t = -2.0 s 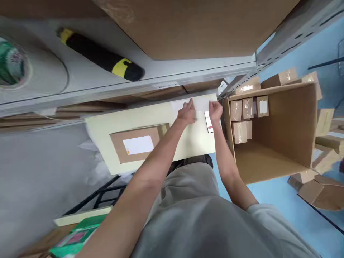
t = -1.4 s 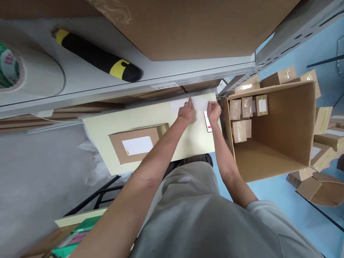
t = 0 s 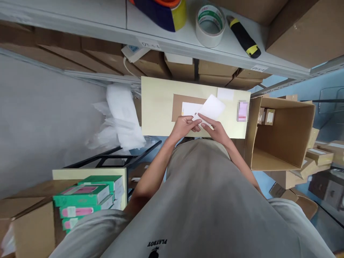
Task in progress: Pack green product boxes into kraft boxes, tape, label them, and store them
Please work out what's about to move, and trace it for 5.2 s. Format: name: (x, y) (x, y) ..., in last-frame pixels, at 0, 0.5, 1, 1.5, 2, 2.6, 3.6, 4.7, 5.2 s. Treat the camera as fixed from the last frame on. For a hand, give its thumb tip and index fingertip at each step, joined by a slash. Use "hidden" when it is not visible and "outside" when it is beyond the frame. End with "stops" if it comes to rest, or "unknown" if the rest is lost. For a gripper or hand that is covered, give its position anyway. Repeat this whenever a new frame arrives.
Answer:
white adhesive label: (212, 109) (188, 117) (171, 123) (180, 122) (187, 120) (189, 131) (197, 113) (188, 124) (191, 114)
left hand: (203, 120)/(196, 126) (173, 125)/(174, 129) (155, 118)/(158, 123) (182, 133)/(180, 135) (191, 131)/(189, 134) (193, 143)/(194, 138) (189, 133)/(186, 134) (177, 130)/(177, 130) unknown
right hand: (202, 124)/(196, 114) (177, 128)/(177, 110) (175, 141)/(171, 125) (179, 145)/(177, 122) (184, 145)/(183, 118) (196, 145)/(187, 136) (195, 133)/(190, 111) (197, 124)/(200, 127) (198, 121)/(201, 124)

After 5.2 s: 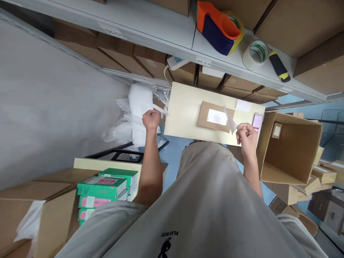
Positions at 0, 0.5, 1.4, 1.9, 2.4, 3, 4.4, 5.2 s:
white adhesive label: (231, 121) (225, 125) (236, 128) (237, 121) (233, 126) (216, 135) (219, 118) (216, 117)
right hand: (237, 127)/(238, 130) (233, 130)/(233, 132) (240, 128)/(239, 131) (228, 134)/(224, 135) (246, 122)/(242, 121) (220, 144)/(219, 147) (227, 119)/(228, 122) (225, 119)/(224, 122)

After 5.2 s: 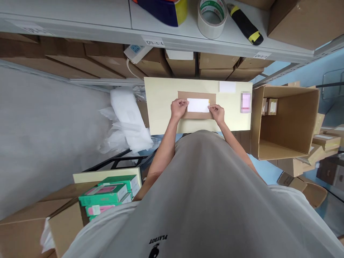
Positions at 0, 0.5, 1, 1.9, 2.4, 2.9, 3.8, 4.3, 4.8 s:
right hand: (207, 105)/(208, 109) (207, 106)/(208, 109) (207, 106)/(208, 109) (207, 106)/(208, 109) (205, 108)/(208, 109) (202, 112)/(201, 105) (190, 115)/(194, 103) (189, 115)/(191, 104) (186, 112)/(187, 101)

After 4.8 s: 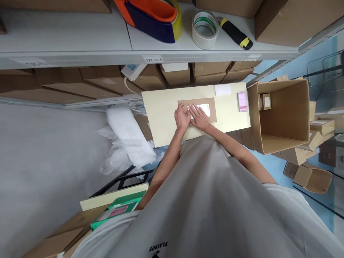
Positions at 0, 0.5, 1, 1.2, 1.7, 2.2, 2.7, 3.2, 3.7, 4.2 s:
white adhesive label: (199, 110) (196, 111) (199, 111) (199, 111) (197, 101) (197, 104) (198, 107) (199, 110) (237, 126) (270, 120)
small taped kraft box: (198, 111) (198, 111) (198, 111) (198, 111) (198, 107) (195, 118) (194, 118) (199, 123) (237, 136) (282, 128)
left hand: (186, 111)/(187, 107) (188, 113)/(186, 105) (194, 120)/(195, 112) (190, 123)/(187, 115) (187, 123)/(174, 115) (181, 122)/(178, 119) (187, 117)/(180, 120) (185, 121)/(184, 122) (220, 129)/(219, 126) (259, 125)/(254, 118)
right hand: (188, 119)/(188, 107) (199, 115)/(199, 105) (200, 120)/(198, 111) (207, 114)/(212, 104) (214, 117)/(216, 111) (210, 119)/(211, 118) (201, 116)/(211, 119) (207, 122)/(212, 127) (241, 141)/(237, 143) (273, 137)/(266, 136)

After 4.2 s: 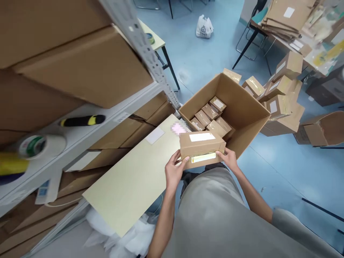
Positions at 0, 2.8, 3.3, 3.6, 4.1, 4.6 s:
small taped kraft box: (202, 148) hidden (223, 118) stops
left hand: (187, 156)/(182, 150) (216, 139)/(217, 141) (217, 141)/(217, 142) (218, 138)/(219, 140) (192, 147)/(190, 154) unknown

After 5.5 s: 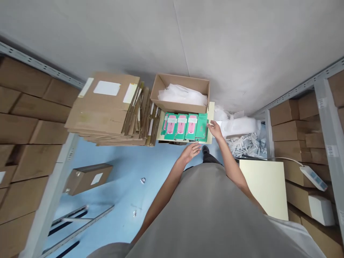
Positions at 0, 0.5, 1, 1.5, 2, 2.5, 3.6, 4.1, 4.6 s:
green product box: (202, 127) (202, 125) (212, 142) (231, 190) (270, 228) outside outside outside outside
left hand: (198, 143)/(198, 143) (198, 138)/(196, 137) (201, 152)/(202, 150) (217, 185)/(221, 184) (242, 200)/(243, 205) (266, 205)/(265, 210) outside outside outside/(292, 242)
right hand: (206, 123)/(208, 120) (205, 117)/(204, 114) (218, 130)/(218, 127) (236, 179)/(238, 171) (274, 221)/(278, 215) (311, 250)/(305, 247) (295, 251)/(283, 231) (281, 255)/(276, 243) outside/(286, 244)

